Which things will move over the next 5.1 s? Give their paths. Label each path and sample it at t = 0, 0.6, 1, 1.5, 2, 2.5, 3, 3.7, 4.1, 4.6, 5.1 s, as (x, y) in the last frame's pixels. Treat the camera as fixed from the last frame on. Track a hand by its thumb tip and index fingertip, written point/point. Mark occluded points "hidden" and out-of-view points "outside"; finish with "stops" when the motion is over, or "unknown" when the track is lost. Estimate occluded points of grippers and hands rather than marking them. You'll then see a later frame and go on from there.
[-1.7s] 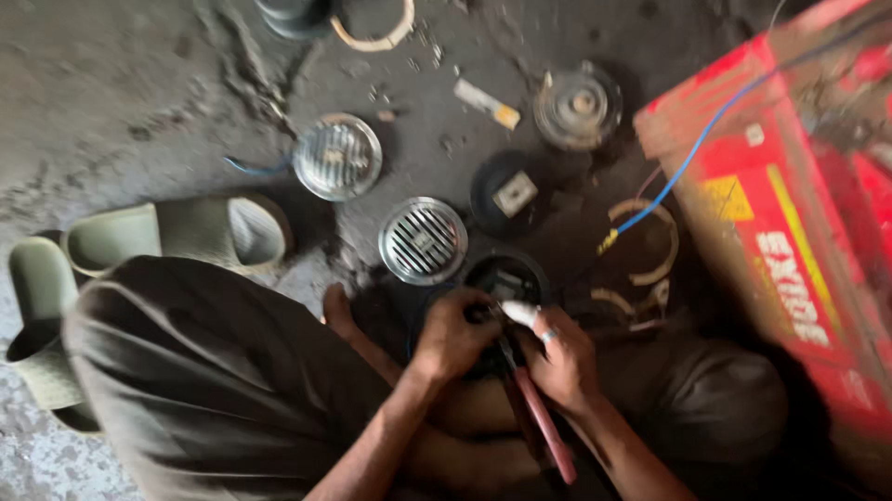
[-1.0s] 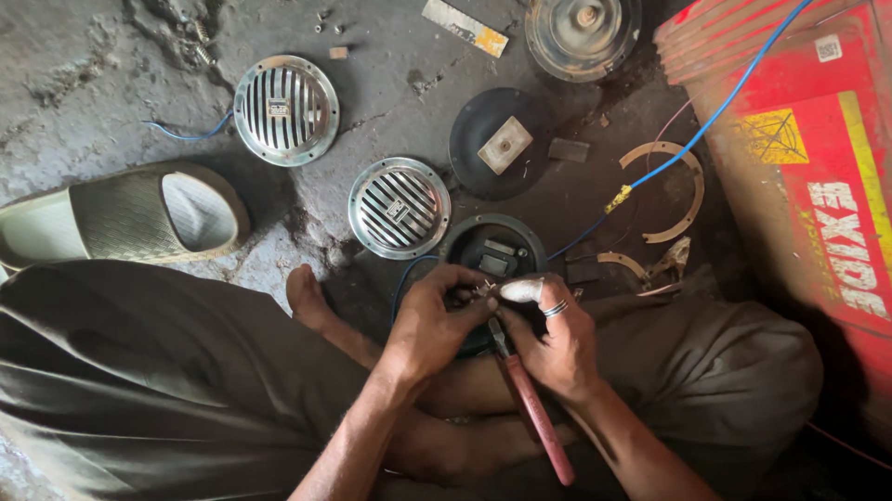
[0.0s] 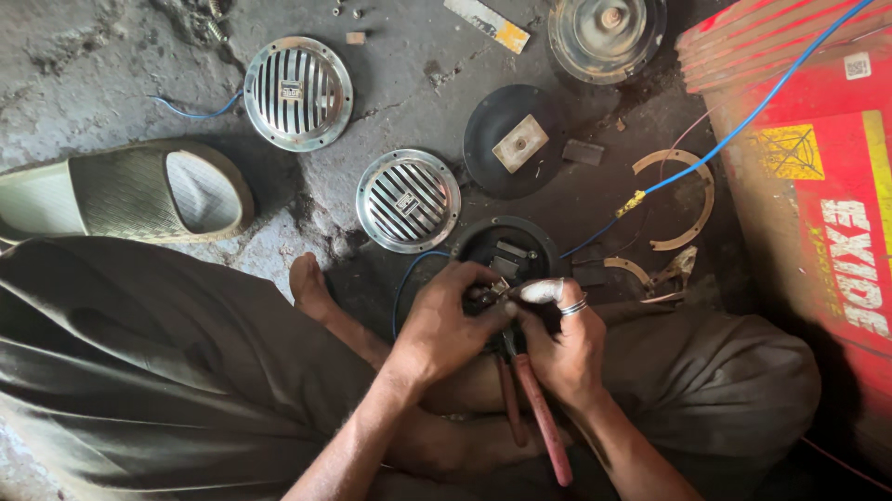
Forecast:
red-handled pliers: (517, 365) (509, 366) (482, 363) (477, 375) (477, 406) hidden hidden (476, 427) (476, 411) stops
small metal horn contact assembly: (498, 289) (494, 294) (489, 298) (477, 313) (484, 347) hidden hidden (487, 386) (479, 371) (496, 366) (494, 360)
left hand: (507, 312)/(494, 281) (493, 311)/(488, 286) (483, 317)/(478, 301) (466, 319)/(464, 302) (449, 350)/(461, 327) (489, 301)/(518, 270) (553, 329)/(568, 251) (466, 462)/(487, 385) (464, 406)/(489, 379) (464, 404)/(457, 449) (464, 400)/(461, 436)
right hand: (522, 306)/(531, 294) (529, 303)/(536, 290) (479, 392)/(528, 333) (446, 423)/(510, 340) (438, 464)/(529, 368) (478, 440)/(570, 358) unknown

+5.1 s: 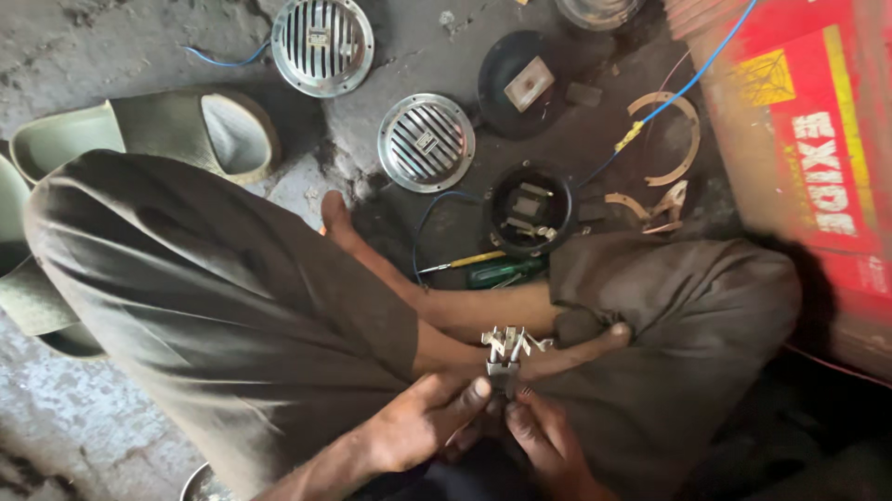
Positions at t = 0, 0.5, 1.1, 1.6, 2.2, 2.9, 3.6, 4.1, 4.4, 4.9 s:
red-handled pliers: (500, 395) (494, 388) (482, 371) (470, 354) (481, 311) (384, 269) (349, 239) stops
small metal horn contact assembly: (511, 342) (513, 333) (491, 310) (463, 289) (472, 235) (492, 232) (512, 230) (517, 244) (523, 238) (519, 250)
left hand: (487, 380)/(486, 420) (487, 308)/(535, 323) (462, 294)/(507, 309) (432, 282)/(466, 290) (445, 231)/(476, 232) (392, 177)/(369, 183) (497, 211)/(505, 215) (510, 223)/(509, 207) (525, 243)/(526, 217) (523, 255)/(520, 235)
right hand: (518, 412)/(504, 411) (515, 401)/(490, 400) (526, 327)/(523, 271) (522, 256)/(533, 237) (524, 258)/(533, 244) (517, 250)/(527, 241) (528, 257)/(536, 246) (522, 262)/(533, 250) (522, 258)/(537, 239) (527, 261)/(543, 242)

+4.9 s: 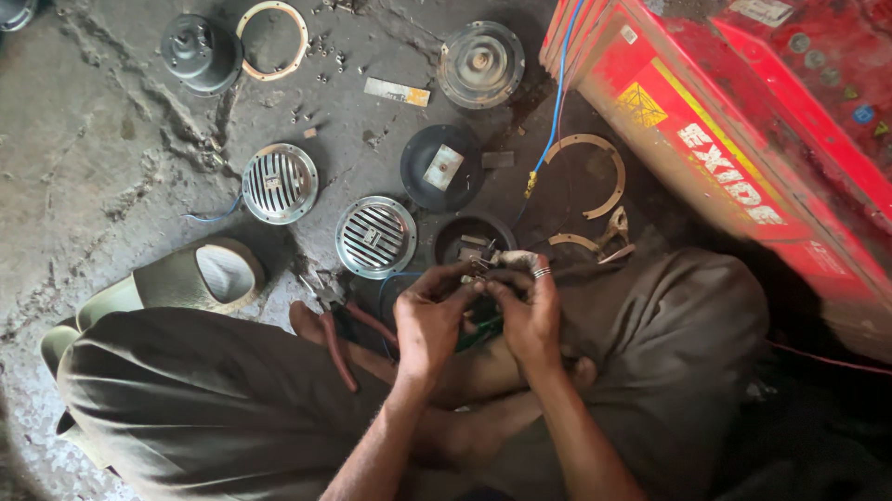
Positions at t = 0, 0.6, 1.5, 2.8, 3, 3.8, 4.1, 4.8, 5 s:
small metal horn contact assembly: (477, 280) (479, 277) (456, 265) (459, 257) (463, 258) (456, 256) (458, 258) (457, 263) (464, 262)
left hand: (476, 286)/(472, 267) (483, 287)/(474, 268) (451, 280)/(426, 264) (453, 277)/(436, 259) (446, 275)/(431, 256) (451, 274)/(430, 242) (455, 277)/(437, 243) (452, 285)/(438, 233) (458, 282)/(437, 230)
right hand: (493, 286)/(501, 264) (489, 288)/(497, 261) (480, 280)/(485, 248) (477, 279)/(482, 253) (480, 279)/(492, 243) (482, 268)/(471, 218) (478, 283)/(462, 212) (484, 285)/(445, 220) (493, 286)/(464, 227)

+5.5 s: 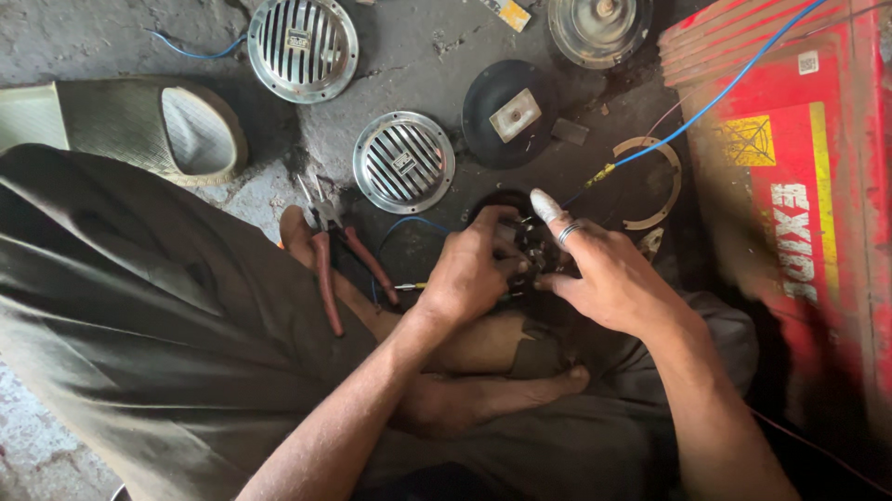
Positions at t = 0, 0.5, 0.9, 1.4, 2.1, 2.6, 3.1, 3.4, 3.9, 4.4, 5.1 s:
small metal horn contact assembly: (531, 246) (529, 251) (529, 250) (530, 248) (530, 246) (530, 247) (528, 244) (520, 224) (503, 217) (498, 218) (493, 223)
left hand: (519, 264)/(512, 212) (517, 263)/(512, 216) (511, 257)/(512, 220) (513, 258)/(507, 220) (514, 256)/(509, 218) (516, 262)/(515, 208) (508, 268)/(520, 214) (509, 248)/(510, 200) (498, 235)/(486, 210) stops
right hand: (545, 282)/(540, 186) (545, 281)/(531, 187) (541, 286)/(532, 187) (543, 283)/(529, 187) (541, 283)/(524, 190) (543, 279)/(527, 184) (543, 261)/(525, 175) (551, 240)/(575, 173) (536, 241)/(550, 166) (528, 222)/(509, 145) (531, 227)/(507, 160)

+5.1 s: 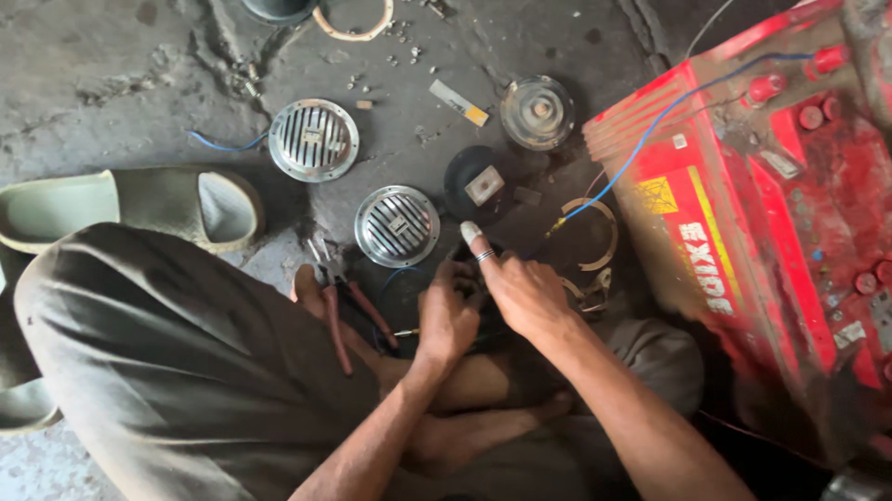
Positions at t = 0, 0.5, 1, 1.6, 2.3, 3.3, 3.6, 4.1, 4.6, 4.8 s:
right hand: (505, 278)/(476, 226) (508, 288)/(506, 249) (511, 282)/(504, 259) (493, 279)/(506, 233) (491, 285)/(495, 264) (483, 279)/(500, 259) (481, 286)/(490, 270) (477, 293)/(491, 277) stops

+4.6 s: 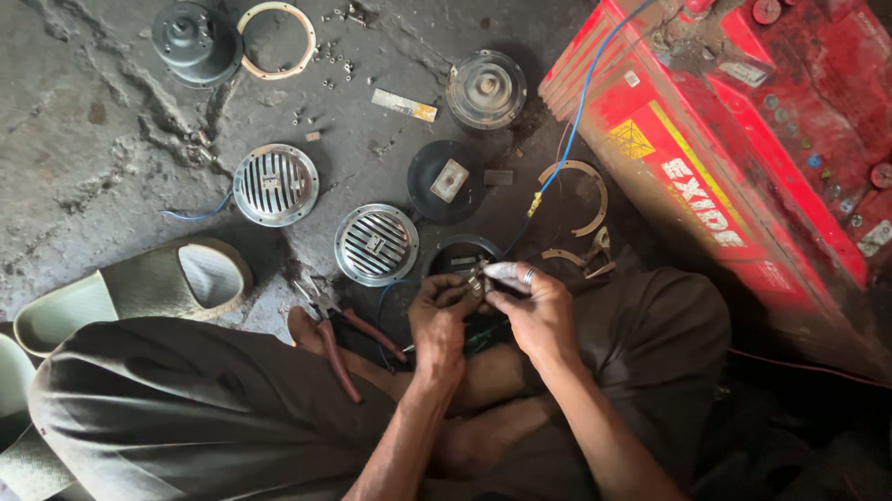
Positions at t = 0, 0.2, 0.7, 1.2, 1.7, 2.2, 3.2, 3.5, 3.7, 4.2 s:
left hand: (476, 293)/(461, 279) (476, 293)/(462, 279) (474, 292)/(463, 281) (473, 291)/(463, 280) (475, 295)/(471, 281) (481, 297)/(479, 284) (483, 290)/(477, 277) (484, 295)/(473, 264) (482, 298)/(463, 257) (494, 294)/(487, 278)
right hand: (490, 294)/(491, 272) (489, 288)/(496, 270) (492, 289)/(495, 262) (496, 295)/(498, 267) (498, 286)/(504, 268) (498, 286)/(505, 264) (493, 295)/(500, 266) (500, 289)/(512, 265) (505, 292)/(520, 270) (509, 299)/(512, 278)

